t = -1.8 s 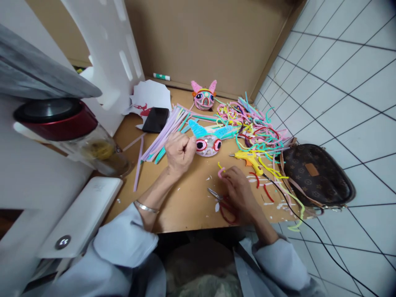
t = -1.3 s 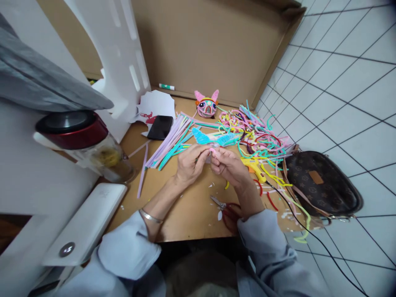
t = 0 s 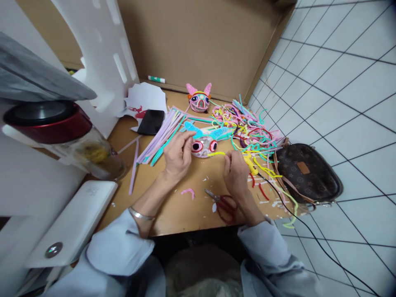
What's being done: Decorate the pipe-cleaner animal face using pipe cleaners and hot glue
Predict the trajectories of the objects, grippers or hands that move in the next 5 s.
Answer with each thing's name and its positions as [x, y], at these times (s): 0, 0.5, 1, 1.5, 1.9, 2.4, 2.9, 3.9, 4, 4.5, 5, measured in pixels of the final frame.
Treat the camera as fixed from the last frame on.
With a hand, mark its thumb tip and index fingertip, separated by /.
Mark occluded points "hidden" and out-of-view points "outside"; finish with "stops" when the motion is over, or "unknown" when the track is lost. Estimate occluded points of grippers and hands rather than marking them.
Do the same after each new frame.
short yellow pipe cleaner piece: [216, 154] [200, 136] [197, 145] [217, 176] [225, 180] stops
bent teal pipe cleaner: [260, 149] [260, 149] [260, 149] [260, 149] [260, 149] [260, 149] [259, 151] [282, 117] [289, 110] [312, 93] [263, 123]
left hand: [194, 141]/[198, 137] [193, 141]/[195, 136] [185, 136]/[190, 131] [208, 157]/[201, 166] [228, 179]/[220, 180] [225, 176]/[213, 184] [220, 172]/[208, 182] [226, 174]/[217, 177] [226, 174]/[218, 177] [226, 174]/[219, 175] [221, 170]/[224, 171]
right hand: [227, 156]/[222, 160] [208, 138]/[203, 136] [205, 152]/[201, 155] [226, 179]/[226, 184] [235, 176]/[234, 181] [237, 170]/[238, 181] [252, 154]/[248, 155] [279, 120]/[276, 123] [282, 119]/[279, 122] [293, 110]/[290, 108] [248, 132]/[245, 134]

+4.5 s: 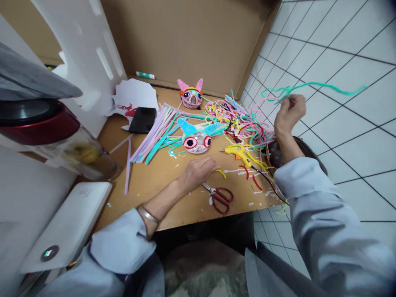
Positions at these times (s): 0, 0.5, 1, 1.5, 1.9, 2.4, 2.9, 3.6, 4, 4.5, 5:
bent teal pipe cleaner: [298, 87] [254, 118] stops
long yellow pipe cleaner: hidden hidden hidden hidden hidden hidden [166, 121] [160, 52] [223, 171] [226, 168] [229, 162]
left hand: [220, 168]/[214, 169] [216, 163]/[219, 165] [218, 167]/[222, 168] [217, 169]/[223, 170] [210, 162]/[216, 164] [170, 139]/[173, 137] [156, 127]/[156, 129] [142, 116]/[145, 122] [209, 164]/[211, 166] [214, 165]/[213, 169] [211, 158]/[211, 163]
right hand: [282, 104]/[279, 101] [240, 126]/[238, 128] [237, 130]/[234, 132] [231, 134]/[228, 134] [225, 154]/[224, 154] [216, 164]/[214, 165] [215, 166]/[213, 167] [222, 176]/[213, 175] [227, 181]/[219, 170] [229, 173]/[224, 174] [231, 166]/[229, 172]

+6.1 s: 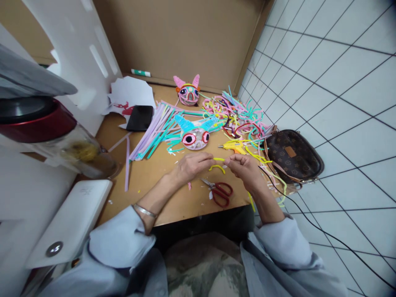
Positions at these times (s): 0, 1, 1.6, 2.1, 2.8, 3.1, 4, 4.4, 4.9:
long yellow pipe cleaner: [228, 163] [218, 167] [228, 160] [229, 164] [227, 163] [225, 164] [222, 166] [220, 162] [217, 160]
left hand: [212, 165]/[215, 163] [207, 155]/[208, 157] [213, 156]/[213, 157] [217, 164]/[214, 162] [218, 162]/[213, 163] [217, 161]/[212, 162] [220, 164]/[217, 166] [219, 161]/[212, 167] [218, 159]/[212, 164]
right hand: [223, 161]/[226, 166] [215, 164]/[215, 167] [229, 161]/[225, 164] [227, 163]/[223, 168] [225, 162]/[221, 168] [223, 165]/[219, 172] [223, 165]/[219, 167] [220, 163]/[218, 167] [217, 160]/[214, 163]

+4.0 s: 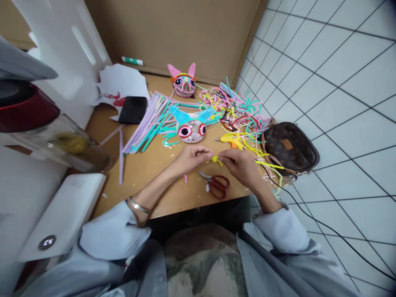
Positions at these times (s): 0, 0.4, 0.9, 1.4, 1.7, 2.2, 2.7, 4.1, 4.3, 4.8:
long yellow pipe cleaner: [218, 158] [217, 155] [214, 153] [218, 158] [215, 152] [212, 153] [217, 155] [254, 154] [218, 155] [211, 151]
right hand: [220, 158]/[216, 160] [217, 156]/[214, 160] [214, 153]/[210, 156] [216, 157]/[213, 159] [216, 155]/[211, 155] [211, 154]/[209, 156] [214, 157]/[211, 155] [216, 157]/[212, 162] [216, 155]/[213, 158] [209, 154]/[209, 156]

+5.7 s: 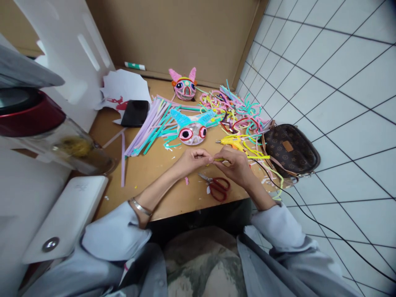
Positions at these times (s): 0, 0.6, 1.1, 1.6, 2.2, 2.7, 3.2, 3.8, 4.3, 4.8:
long yellow pipe cleaner: [220, 161] [212, 154] [216, 155] [213, 153] [214, 157] [219, 163] [213, 156] [214, 156] [217, 162] [209, 154]
left hand: [217, 161]/[214, 163] [210, 152]/[204, 158] [214, 153]/[212, 159] [214, 154]/[208, 157] [212, 154]/[206, 158] [215, 160]/[211, 163] [212, 153]/[207, 156] [212, 154]/[206, 160] [215, 160]/[209, 164] [210, 152]/[202, 156]
right hand: [212, 161]/[212, 161] [209, 154]/[207, 155] [213, 156]/[213, 156] [215, 154]/[211, 157] [208, 156]/[212, 162] [209, 163]/[211, 163] [209, 157]/[209, 159] [210, 157]/[212, 160] [212, 161]/[210, 161] [204, 155]/[207, 157]

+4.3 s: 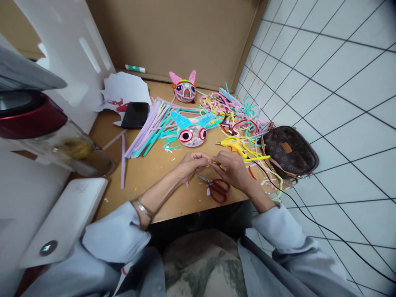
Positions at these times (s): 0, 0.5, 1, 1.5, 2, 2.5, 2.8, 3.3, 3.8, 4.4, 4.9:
long yellow pipe cleaner: [217, 163] [209, 156] [211, 155] [215, 159] [210, 158] [215, 162] [212, 156] [214, 159] [217, 159] [208, 153] [214, 156]
left hand: [215, 161]/[209, 165] [210, 153]/[202, 158] [211, 153]/[204, 160] [213, 158]/[209, 162] [211, 155]/[207, 159] [216, 159]/[210, 165] [212, 154]/[209, 158] [212, 155]/[210, 160] [217, 158]/[213, 165] [210, 153]/[202, 159] [213, 154]/[209, 160]
right hand: [212, 162]/[210, 163] [204, 156]/[207, 158] [208, 157]/[211, 160] [211, 160]/[209, 159] [207, 157]/[210, 162] [210, 162]/[211, 163] [210, 157]/[209, 159] [210, 157]/[211, 163] [213, 161]/[211, 161] [208, 158]/[206, 157] [208, 157]/[208, 156]

